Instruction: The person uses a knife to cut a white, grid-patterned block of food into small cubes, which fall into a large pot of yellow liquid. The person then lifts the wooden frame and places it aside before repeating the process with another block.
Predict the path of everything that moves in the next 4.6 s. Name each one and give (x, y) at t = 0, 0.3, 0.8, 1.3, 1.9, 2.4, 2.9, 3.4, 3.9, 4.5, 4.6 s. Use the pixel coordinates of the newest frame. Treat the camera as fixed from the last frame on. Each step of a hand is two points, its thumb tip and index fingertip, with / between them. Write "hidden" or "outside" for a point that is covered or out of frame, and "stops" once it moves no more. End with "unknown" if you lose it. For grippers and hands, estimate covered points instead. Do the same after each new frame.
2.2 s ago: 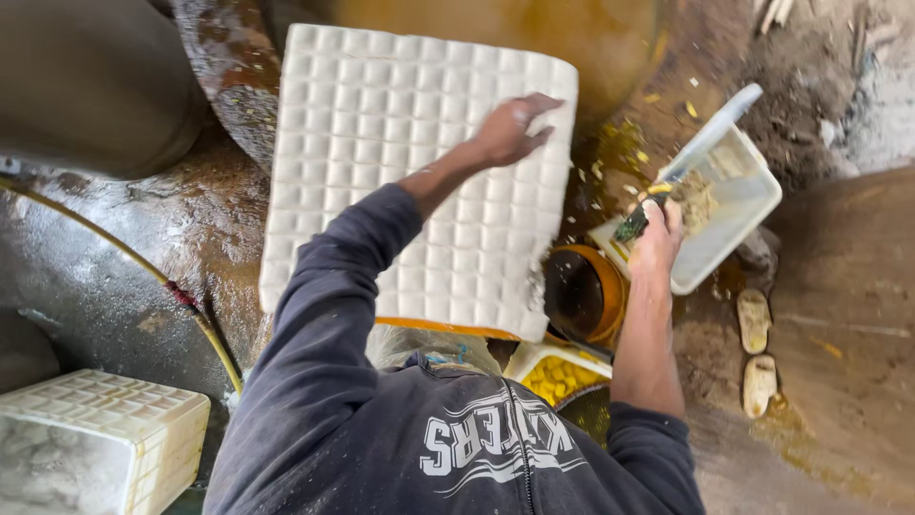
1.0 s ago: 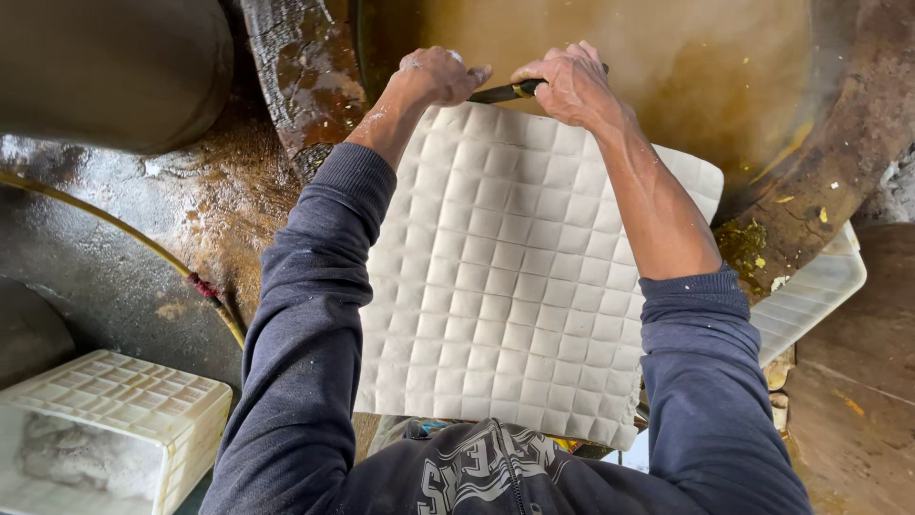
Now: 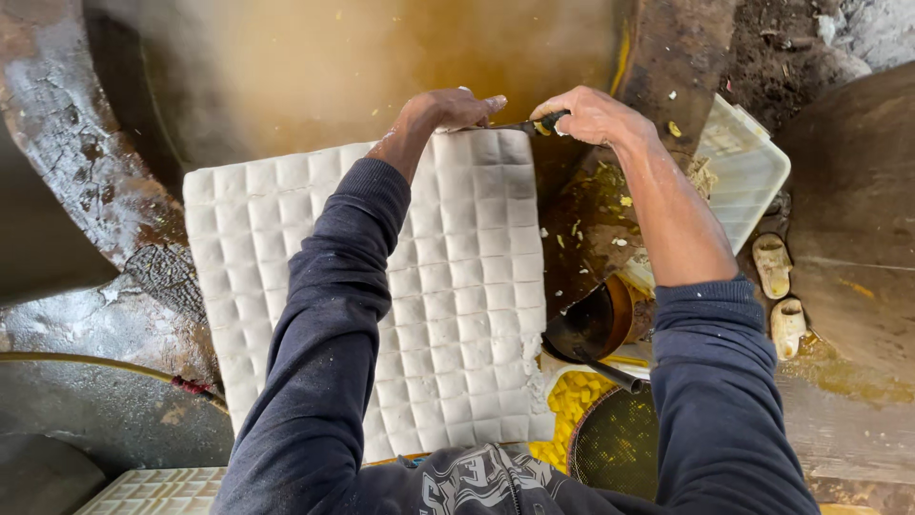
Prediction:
knife with dark green handle: (518, 126) (609, 132) (721, 325) (368, 497) (495, 474) (523, 227) (519, 229) (537, 365) (545, 475) (566, 512) (546, 422)
left hand: (505, 101)/(484, 128) (641, 94)/(600, 114) (692, 314)/(683, 302) (369, 469)/(410, 451) outside (306, 513)/(313, 514) (299, 509)/(308, 504) outside/(292, 502) outside (294, 499)/(300, 488) (293, 491)/(301, 478)
right hand: (561, 128)/(529, 115) (668, 148)/(650, 128) (734, 348)/(723, 333) outside/(426, 493) (508, 514)/(517, 482) (521, 233)/(529, 223) (517, 239)/(522, 226) (539, 386)/(548, 373) (546, 500)/(557, 490) outside (546, 450)/(566, 434)

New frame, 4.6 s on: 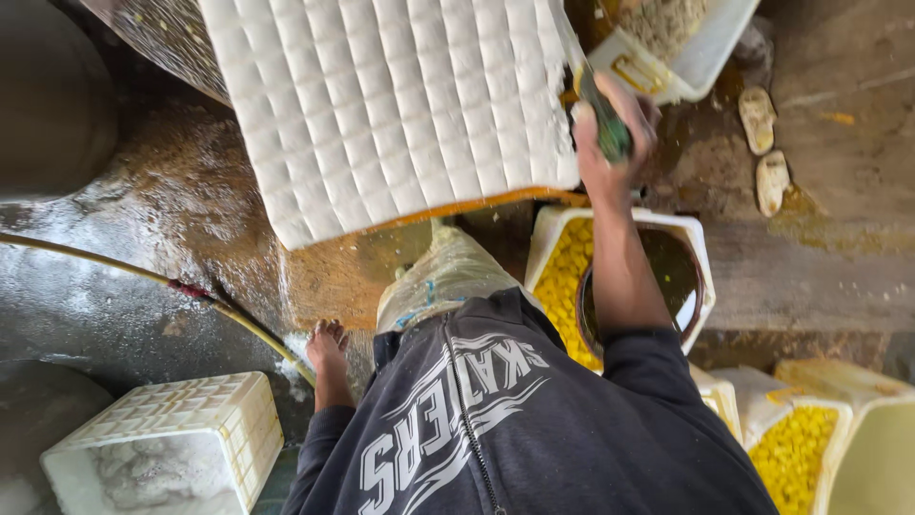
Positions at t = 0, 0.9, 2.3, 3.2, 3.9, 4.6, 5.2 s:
knife with dark green handle: (583, 74) (530, 50) outside (535, 162) outside (517, 270) outside
left hand: (319, 316)/(325, 311) (302, 328)/(307, 327) (306, 326)/(317, 322) (302, 315)/(311, 319) (293, 323)/(308, 317) (286, 321)/(293, 323) (273, 313)/(282, 313)
right hand: (584, 110)/(603, 85) (532, 80)/(540, 54) outside (543, 197)/(556, 176) outside (523, 292)/(533, 272) outside

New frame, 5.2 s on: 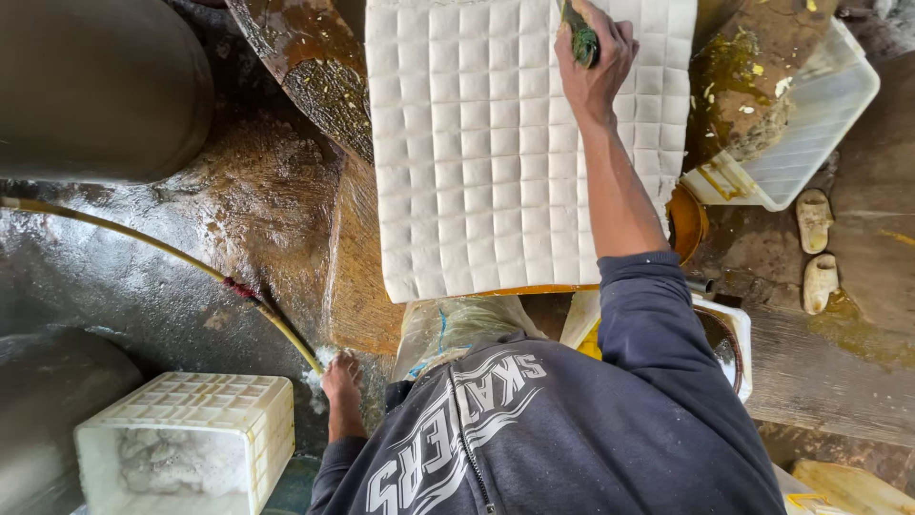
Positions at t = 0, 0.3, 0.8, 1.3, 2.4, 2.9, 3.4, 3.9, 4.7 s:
knife with dark green handle: (569, 11) (567, 108) (576, 363) (555, 68) (561, 374) (517, 20) (508, 162) (519, 381) (478, 50)
left hand: (338, 344)/(343, 344) (347, 350)/(352, 350) (328, 358)/(332, 359) (328, 325)/(334, 322) (322, 356)/(328, 357) (309, 330)/(314, 328) (306, 341)/(314, 342) (306, 362)/(312, 365) (307, 349)/(314, 350)
right hand: (565, 24)/(576, 0) (564, 132)/(576, 110) (574, 391)/(588, 373) (554, 93)/(568, 75) (566, 395)/(576, 372) (515, 38)/(524, 17) (506, 186)/(513, 165) (516, 403)/(529, 385) (476, 64)/(482, 43)

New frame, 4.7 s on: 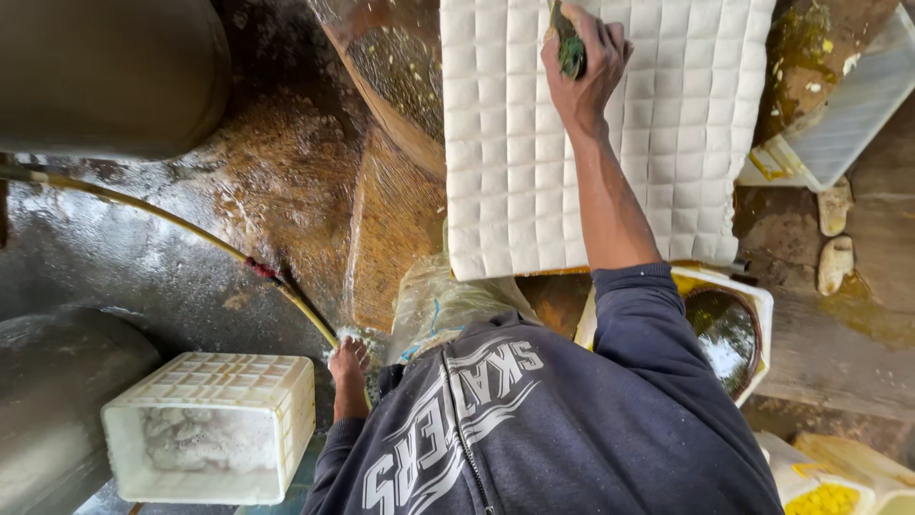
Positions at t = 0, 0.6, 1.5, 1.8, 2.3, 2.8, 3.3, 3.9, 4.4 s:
knife with dark green handle: (558, 17) (554, 320) outside (523, 143) (540, 356) outside (502, 71) (498, 218) (501, 354)
left hand: (346, 329)/(352, 329) (324, 343)/(329, 349) (327, 329)/(333, 329) (317, 329)/(326, 331) (309, 335)/(315, 346) (314, 303)/(323, 305) (314, 316)/(321, 317) (305, 355)/(312, 353) (321, 319)/(325, 313)
right hand: (553, 33)/(564, 10) (548, 346)/(558, 330) (523, 13)/outside (520, 167)/(529, 146) (538, 375)/(553, 359) (506, 11)/outside (500, 88)/(509, 70) (499, 241)/(505, 225) (497, 379)/(507, 361)

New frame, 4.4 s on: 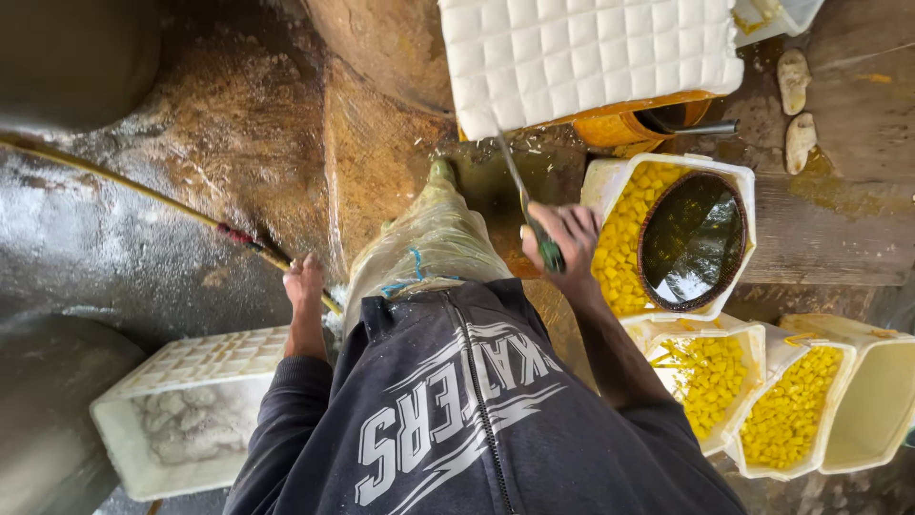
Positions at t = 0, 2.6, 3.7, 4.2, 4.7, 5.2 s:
knife with dark green handle: (525, 202) outside hidden outside outside outside
left hand: (314, 247)/(317, 243) (477, 255)/(480, 258) (430, 286)/(434, 287) (457, 247)/(459, 249) (502, 233)/(507, 237) (458, 229)/(460, 228)
right hand: (524, 230)/(532, 207) outside unknown

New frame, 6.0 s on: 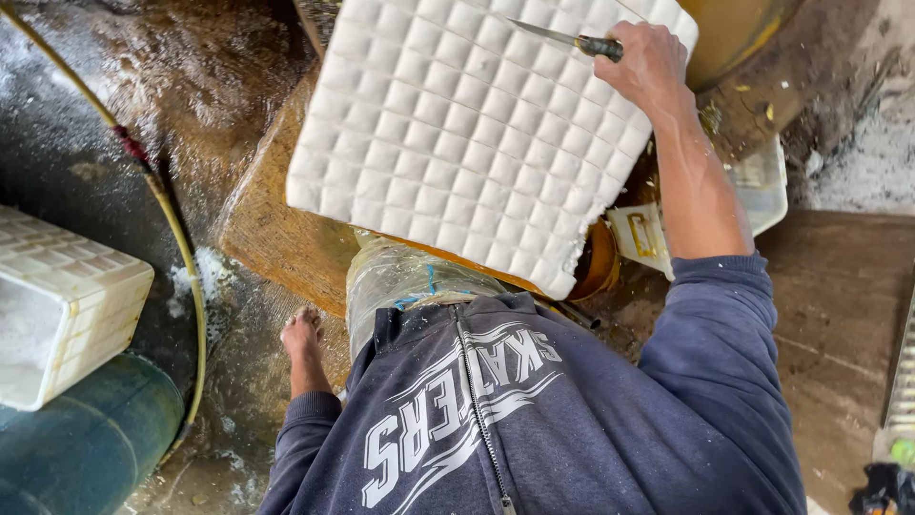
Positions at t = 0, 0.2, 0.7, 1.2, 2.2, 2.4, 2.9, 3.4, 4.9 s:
knife with dark green handle: (569, 39) (630, 82) (714, 119) outside (722, 169) (599, 84) (424, 41) (621, 145) (612, 173)
left hand: (303, 302)/(306, 302) (315, 291)/(320, 291) (316, 292)/(320, 295) (276, 314)/(279, 316) (325, 290)/(327, 291) (308, 288)/(313, 290) (268, 302)/(273, 303) (256, 133)/(263, 149) (323, 54)/(322, 76)
right hand: (599, 57)/(608, 35) (666, 107)/(677, 88) (740, 153)/(747, 141) (448, 16)/(464, 7) (748, 193)/(761, 177) (637, 128)/(647, 113) (462, 60)/(475, 53) (648, 171)/(657, 155) (642, 200)/(650, 189)

